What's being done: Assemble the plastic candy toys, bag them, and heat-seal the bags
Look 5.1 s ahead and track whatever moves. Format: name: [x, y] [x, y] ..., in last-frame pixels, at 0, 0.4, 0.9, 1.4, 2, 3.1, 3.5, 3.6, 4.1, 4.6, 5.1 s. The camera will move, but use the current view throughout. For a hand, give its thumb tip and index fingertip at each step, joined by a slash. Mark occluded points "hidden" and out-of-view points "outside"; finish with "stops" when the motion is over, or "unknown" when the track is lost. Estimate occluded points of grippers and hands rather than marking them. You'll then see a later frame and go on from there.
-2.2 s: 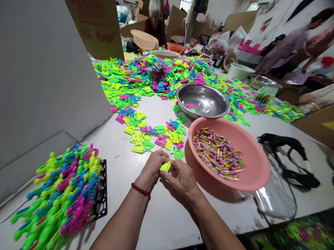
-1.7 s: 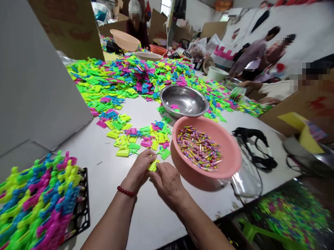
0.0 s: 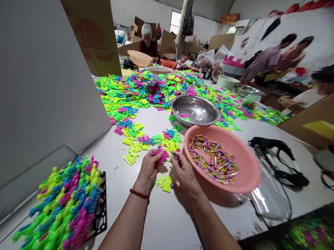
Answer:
pink plastic toy gun: [163, 156] [163, 156] [166, 160] [166, 163] [164, 165] [159, 166] [158, 162] [158, 163] [153, 187] [97, 234] [78, 238]
left hand: [164, 153]/[159, 152] [166, 153]/[164, 149] [170, 158]/[164, 153] [170, 159]/[165, 156] [169, 161]/[164, 158] unknown
right hand: [171, 158]/[170, 153] [165, 167]/[160, 162] [174, 161]/[172, 156] [173, 162]/[169, 158] [172, 164]/[168, 160] [161, 172]/[165, 171] [162, 172]/[161, 172] [162, 171]/[161, 171] [164, 181]/[163, 183] [99, 221]/[99, 224] [103, 219]/[96, 218]

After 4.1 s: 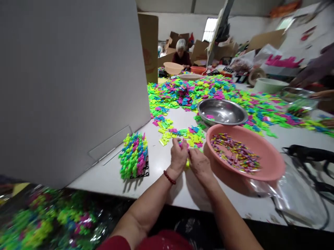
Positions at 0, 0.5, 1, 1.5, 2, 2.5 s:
yellow plastic toy with candy tube: [187, 165] [187, 165] [187, 165] [187, 165] [187, 163] [155, 167]
pink plastic toy gun: [184, 147] [157, 160] [147, 164] [145, 166] hidden hidden
left hand: [184, 142]/[181, 141] [138, 161]/[145, 155] [138, 163]/[147, 156] [144, 168]/[149, 161] [144, 167]/[148, 162] [144, 165]/[149, 159]
right hand: [189, 155]/[188, 157] [149, 166]/[148, 168] [148, 169]/[145, 167] [150, 168]/[149, 166] [192, 169]/[190, 169] [147, 173]/[147, 175]

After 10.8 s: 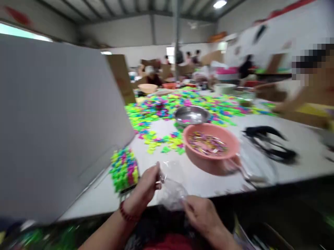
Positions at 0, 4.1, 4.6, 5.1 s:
yellow plastic toy with candy tube: [136, 175] hidden [164, 199] [163, 194]
black rack of colorful toys: [125, 171] hidden [152, 187] [152, 183]
clear plastic bag: [171, 186] hidden [147, 161] [150, 156]

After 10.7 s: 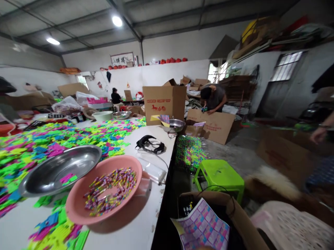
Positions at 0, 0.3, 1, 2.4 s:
right hand: [151, 227]/[147, 218] outside outside outside

